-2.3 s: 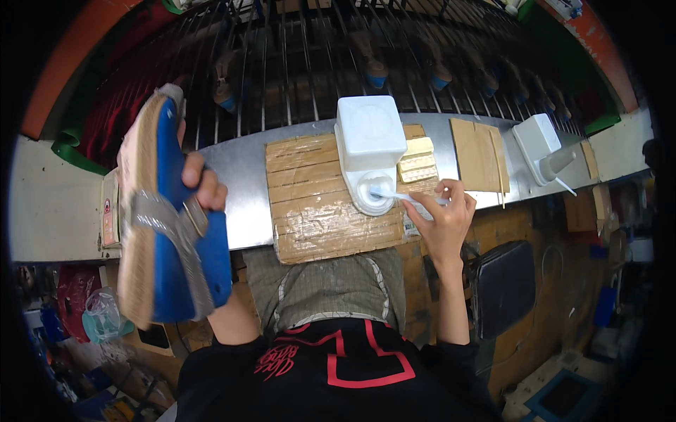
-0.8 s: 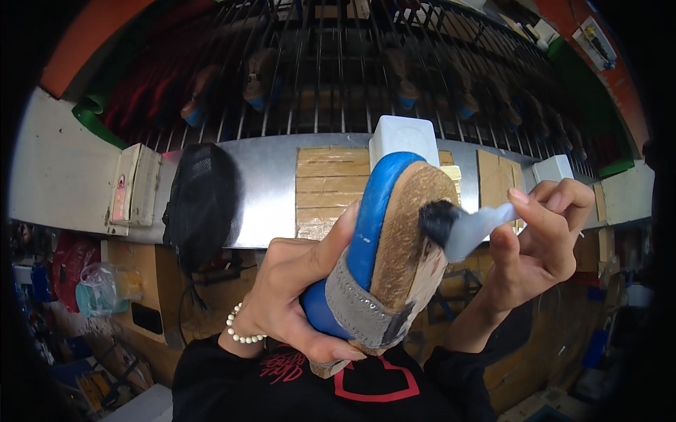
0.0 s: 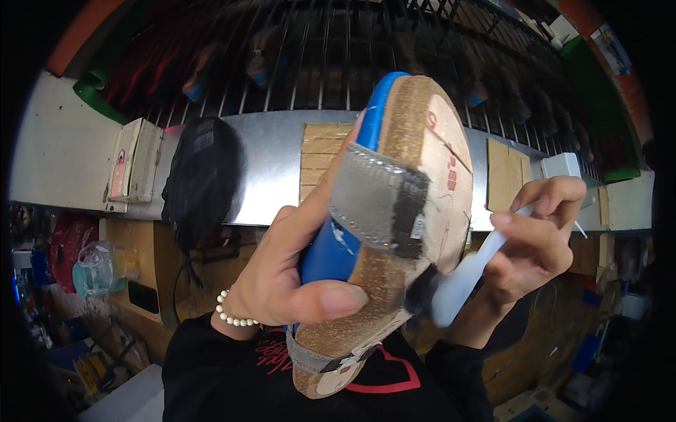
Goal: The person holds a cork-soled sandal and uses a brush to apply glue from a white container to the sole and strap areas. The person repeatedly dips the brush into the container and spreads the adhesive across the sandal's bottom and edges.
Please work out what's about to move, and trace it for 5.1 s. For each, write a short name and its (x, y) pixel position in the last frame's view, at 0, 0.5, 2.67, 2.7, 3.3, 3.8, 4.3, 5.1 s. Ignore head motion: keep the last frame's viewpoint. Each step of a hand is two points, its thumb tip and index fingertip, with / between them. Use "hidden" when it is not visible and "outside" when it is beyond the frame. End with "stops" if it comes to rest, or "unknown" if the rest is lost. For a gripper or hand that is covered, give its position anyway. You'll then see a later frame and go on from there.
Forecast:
light blue glue brush: (481, 258) (487, 269) (452, 249) (449, 262) (424, 287) (428, 317) (423, 309) (445, 228)
cork-soled sandal on blue last: (386, 232) (395, 247) (255, 157) (259, 163) (248, 166) (273, 189) (321, 201) (258, 134)
left hand: (352, 327)/(367, 165) (343, 313)/(359, 139) (166, 149)/(186, 99) (173, 154)/(181, 98) (155, 187)/(140, 111) (152, 149)/(240, 93) (213, 138)/(308, 105) (142, 115)/(191, 66)
right hand: (450, 264)/(497, 210) (467, 281)/(508, 220) (440, 254)/(456, 230) (438, 271)/(459, 238) (403, 299)/(448, 260) (402, 323)/(440, 282) (404, 313)/(431, 268) (434, 243)/(453, 219)

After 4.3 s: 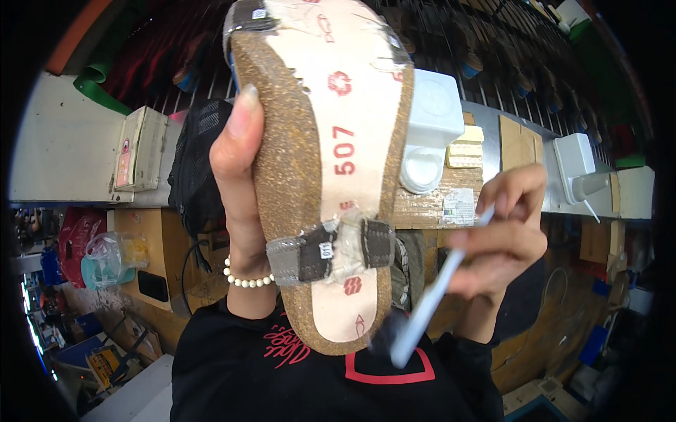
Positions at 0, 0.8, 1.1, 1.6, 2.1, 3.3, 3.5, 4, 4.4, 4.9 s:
light blue glue brush: (439, 283) (459, 202) (451, 175) (464, 181) (471, 186) (475, 289) (486, 188) (454, 231) (461, 267) (448, 221)
cork-soled sandal on blue last: (327, 164) (261, 101) (112, 95) (237, 147) (361, 142) (381, 160) (380, 160) (347, 140) (357, 155) (323, 137)
left hand: (212, 100)/(311, 68) (140, 84)/(191, 41) (40, 190)/(67, 73) (182, 123)/(170, 74) (310, 255)/(209, 66) (308, 159)/(267, 2) (306, 164)/(264, 7) (364, 107)/(290, 69) (375, 120)/(300, 65) (356, 103)/(234, 75)
right hand: (419, 288)/(447, 237) (447, 217)/(466, 192) (456, 184)/(469, 179) (471, 187)/(472, 186) (439, 207)/(500, 153) (451, 312)/(509, 239) (464, 213)/(506, 163) (433, 248)/(477, 198) (433, 266)/(486, 213) (427, 249)/(475, 204)

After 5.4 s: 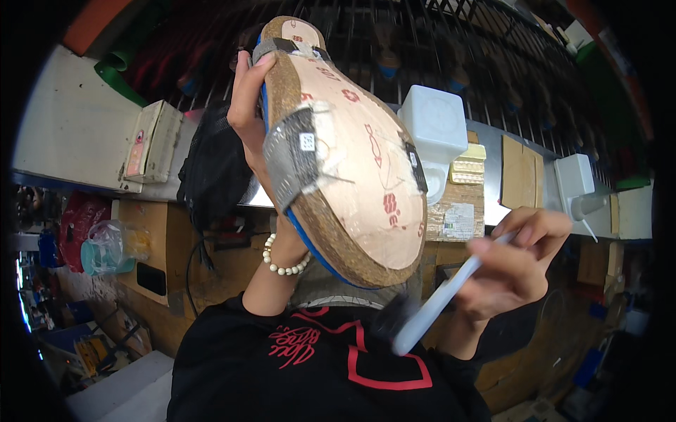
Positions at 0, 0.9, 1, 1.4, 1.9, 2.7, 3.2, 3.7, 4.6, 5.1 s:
light blue glue brush: (446, 292) (448, 273) (434, 242) (426, 159) (528, 150) (509, 171) (511, 192) (456, 191) (453, 205) (446, 217)
cork-soled sandal on blue last: (338, 158) (350, 169) (357, 174) (345, 173) (242, 93) hidden hidden (285, 49) stops
cork-soled sandal on blue last: (386, 51) (386, 51) (386, 51) (386, 51) (386, 51) (298, 56) (327, 53) (247, 117) (198, 155) (367, 180)
left hand: (351, 106)/(264, 58) (376, 190)/(336, 98) (373, 190)/(339, 101) (334, 126)/(299, 74) (260, 140)/(271, 85) (307, 38)/(313, 48) (336, 42)/(335, 40) (213, 75)/(304, 46) (175, 124)/(220, 94) (322, 219)/(374, 153)
right hand: (418, 279)/(467, 235) (420, 265)/(456, 225) (418, 254)/(452, 215) (421, 198)/(452, 161) (516, 166)/(525, 165) (504, 182)/(513, 181) (511, 199)/(517, 198) (461, 205)/(468, 194) (465, 211)/(472, 211) (437, 247)/(473, 185)

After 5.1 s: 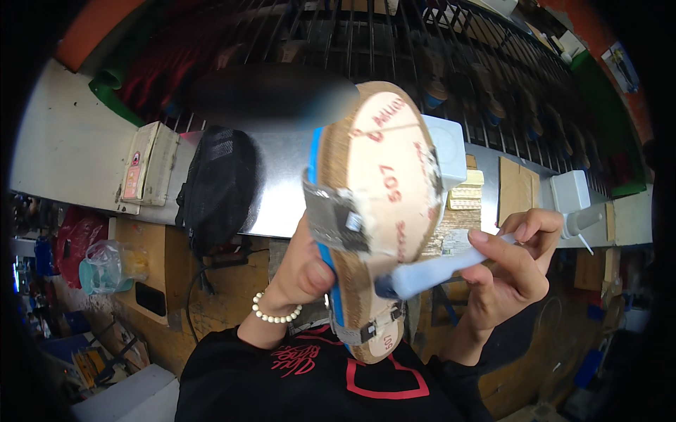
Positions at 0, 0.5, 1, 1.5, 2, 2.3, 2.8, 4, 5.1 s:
light blue glue brush: (449, 266) (481, 227) (494, 255) (473, 301) (476, 265) (478, 281) (456, 304) (437, 319) (430, 291)
cork-soled sandal on blue last: (370, 216) (403, 240) (411, 249) (415, 247) (404, 244) (407, 249) (396, 219) (275, 186) (336, 221)
left hand: (334, 282)/(378, 197) (357, 376)/(405, 217) (371, 378)/(402, 200) (382, 400)/(414, 197) (336, 330)/(400, 211) (348, 327)/(412, 213) (349, 282)/(385, 192) (247, 201)/(162, 167) (253, 150)/(266, 112)
right hand: (439, 294)/(475, 234) (460, 252)/(509, 211) (474, 262)/(520, 215) (454, 316)/(494, 260) (462, 290)/(496, 226) (466, 291)/(503, 229) (443, 321)/(477, 265) (421, 316)/(457, 280) (420, 307)/(437, 265)

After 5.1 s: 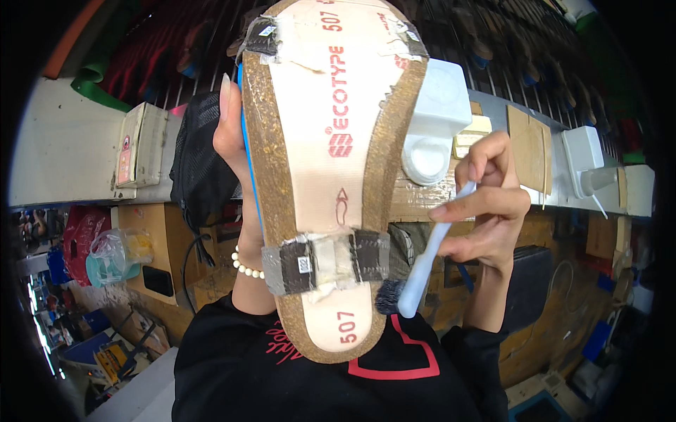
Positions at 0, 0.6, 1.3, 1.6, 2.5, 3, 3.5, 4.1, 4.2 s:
light blue glue brush: (433, 245) (435, 229) (456, 178) (490, 218) (503, 227) (493, 257) (485, 146) (460, 261) (452, 271)
cork-soled sandal on blue last: (330, 174) (250, 138) (170, 151) (307, 122) (385, 173) (351, 150) (328, 137) (339, 159) (340, 159)
left hand: (222, 102)/(240, 67) (194, 149)/(162, 109) (204, 110)/(127, 102) (300, 116)/(215, 44) (357, 258)/(268, 38) (335, 87)/outside (347, 102)/(253, 73) (344, 83)/(260, 49) (341, 82)/(260, 48)
right hand: (423, 264)/(439, 212) (435, 230)/(450, 200) (471, 183)/(477, 182) (487, 219)/(515, 184) (487, 239)/(543, 149) (461, 263)/(525, 192) (469, 178)/(508, 129) (430, 262)/(483, 205) (426, 270)/(477, 215)

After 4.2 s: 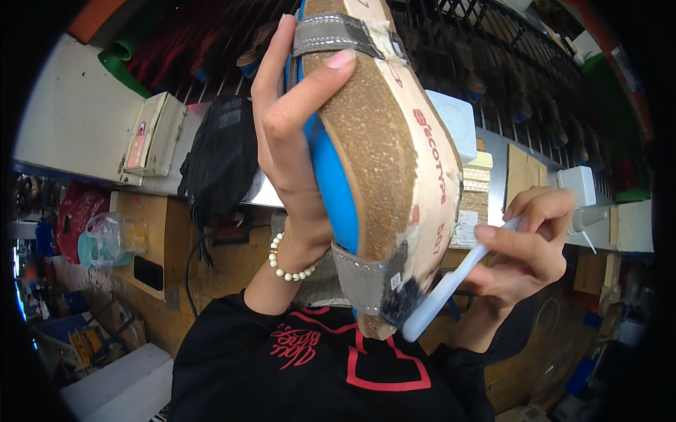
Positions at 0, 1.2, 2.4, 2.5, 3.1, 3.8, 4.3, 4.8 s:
light blue glue brush: (456, 274) (424, 256) (425, 222) (444, 149) (537, 192) (529, 205) (498, 200) (455, 198)
cork-soled sandal on blue last: (375, 169) (326, 157) (373, 168) (382, 167) (296, 66) (309, 36) stops
cork-soled sandal on blue last: (406, 47) (406, 47) (406, 47) (406, 47) (406, 47) (391, 32) (304, 44) (284, 86)
left hand: (382, 105)/(328, 63) (327, 109)/(285, 60) (381, 140)/(341, 85) (393, 144)/(353, 91) (291, 74)/(312, 70) (394, 74)/(383, 46) (217, 74)/(302, 38) (218, 109)/(279, 85)
right hand: (432, 274)/(480, 227) (402, 272)/(446, 231) (440, 229)/(471, 195) (455, 176)/(479, 156) (525, 202)/(524, 206) (523, 213)/(523, 216) (502, 213)/(503, 207) (456, 210)/(464, 202)

